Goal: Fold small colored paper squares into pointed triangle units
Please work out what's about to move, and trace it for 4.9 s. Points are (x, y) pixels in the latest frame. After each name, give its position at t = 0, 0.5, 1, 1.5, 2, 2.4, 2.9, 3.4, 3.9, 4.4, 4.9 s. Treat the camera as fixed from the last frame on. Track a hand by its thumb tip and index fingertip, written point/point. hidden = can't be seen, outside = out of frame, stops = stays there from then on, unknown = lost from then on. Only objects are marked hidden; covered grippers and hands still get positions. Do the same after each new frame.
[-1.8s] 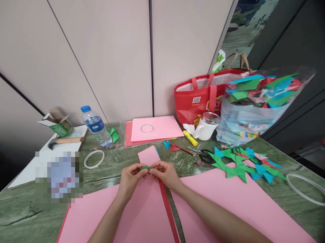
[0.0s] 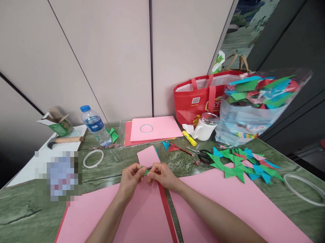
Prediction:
green folded paper triangle: (146, 172) (171, 146) (184, 160) stops
small pink paper square: (148, 156) (148, 156) (148, 157) (148, 155) (150, 155) (147, 157) (147, 163) (148, 163) (149, 163) (148, 165) (148, 167)
left hand: (148, 168)/(145, 174) (145, 167)/(145, 159) (143, 169)/(146, 161) (137, 163)/(137, 155) (144, 166)/(140, 154) (147, 170)/(130, 147) (144, 164)/(138, 151) (145, 166)/(141, 157) (147, 166)/(139, 154) (147, 167)/(145, 160) (144, 165)/(145, 164)
right hand: (148, 174)/(152, 176) (169, 153)/(167, 153) (159, 162)/(155, 156) (153, 164)/(155, 155) (153, 166)/(154, 158) (150, 169)/(152, 157) (150, 170)/(151, 163) (151, 169)/(150, 164) (152, 168)/(155, 162) (151, 168)/(152, 163) (150, 171)/(150, 165)

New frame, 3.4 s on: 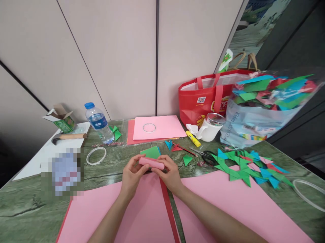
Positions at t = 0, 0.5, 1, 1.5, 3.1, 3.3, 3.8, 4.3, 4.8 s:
small pink paper square: (151, 163) (153, 163) (151, 165) (151, 167) (154, 167) (155, 167) (154, 167) (155, 167) (151, 174)
left hand: (149, 165)/(144, 156) (150, 166)/(142, 153) (150, 166)/(148, 160) (147, 164)/(148, 163) unknown
right hand: (154, 169)/(153, 164) (155, 167)/(158, 161) (154, 168)/(155, 163) (153, 170)/(153, 165) (157, 163)/(156, 166) (159, 162)/(157, 165) (158, 162)/(157, 165) (160, 162)/(157, 164) (154, 169)/(152, 169)

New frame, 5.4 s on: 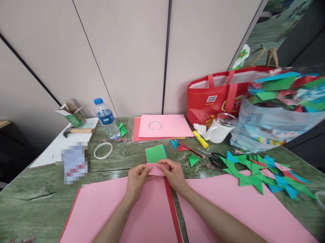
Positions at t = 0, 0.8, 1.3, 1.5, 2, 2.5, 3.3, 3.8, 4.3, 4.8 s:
left hand: (153, 167)/(155, 167) (156, 169)/(155, 165) (154, 169)/(155, 165) (154, 169)/(154, 166) (154, 169)/(155, 166) (155, 170)/(154, 166) (154, 169)/(154, 165) (152, 169)/(151, 164) (151, 168)/(151, 164) (149, 166)/(148, 162)
right hand: (158, 165)/(157, 164) (157, 166)/(158, 166) (158, 167)/(160, 163) (158, 166)/(160, 164) (159, 166)/(160, 165) (158, 166)/(159, 165) (156, 172)/(157, 159) stops

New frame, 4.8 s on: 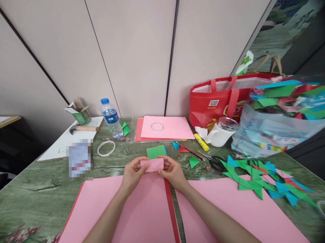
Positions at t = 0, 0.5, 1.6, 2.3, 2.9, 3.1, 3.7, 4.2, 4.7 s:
small pink paper square: (152, 165) (151, 164) (155, 169) (155, 166) (157, 165) (156, 164) (158, 159) (151, 164) (154, 166)
left hand: (150, 165)/(149, 161) (149, 164)/(147, 159) (155, 168)/(154, 162) (158, 172)/(157, 167) (151, 170)/(159, 163) (152, 165)/(155, 159) (150, 162)/(148, 161) (157, 169)/(156, 169) (149, 164)/(151, 161)
right hand: (157, 171)/(158, 158) (159, 169)/(159, 158) (159, 168)/(155, 165) (161, 166)/(158, 162) (162, 164)/(159, 161) (162, 164)/(159, 160) (165, 160)/(167, 155) (156, 172)/(157, 167) (163, 162)/(163, 160)

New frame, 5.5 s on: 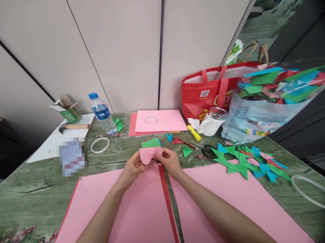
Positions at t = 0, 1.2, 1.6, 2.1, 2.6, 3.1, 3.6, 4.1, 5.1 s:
small pink paper square: (150, 155) (149, 157) (149, 158) (150, 158) (149, 158) (149, 158) (150, 160) stops

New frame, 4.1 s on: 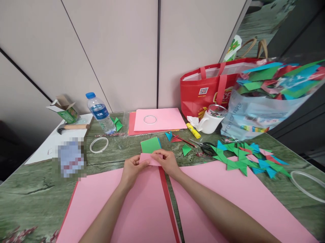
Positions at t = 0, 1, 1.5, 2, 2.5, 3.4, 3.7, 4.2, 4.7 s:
small pink paper square: (150, 159) (150, 161) (150, 161) (150, 161) (151, 156) (150, 157) (147, 155) (145, 153) (148, 156)
left hand: (150, 162)/(150, 157) (151, 166)/(150, 150) (150, 165)/(154, 158) (150, 164)/(153, 154) (148, 161)/(148, 151) (148, 161)/(148, 151) (145, 159)/(144, 148) (143, 157)/(142, 147) (149, 163)/(148, 149)
right hand: (153, 155)/(151, 158) (153, 156)/(151, 159) (153, 156)/(151, 159) (152, 156)/(152, 156) (151, 161)/(152, 155) (150, 165)/(151, 157) (152, 161)/(150, 152) (155, 158)/(156, 148) (152, 160)/(148, 157)

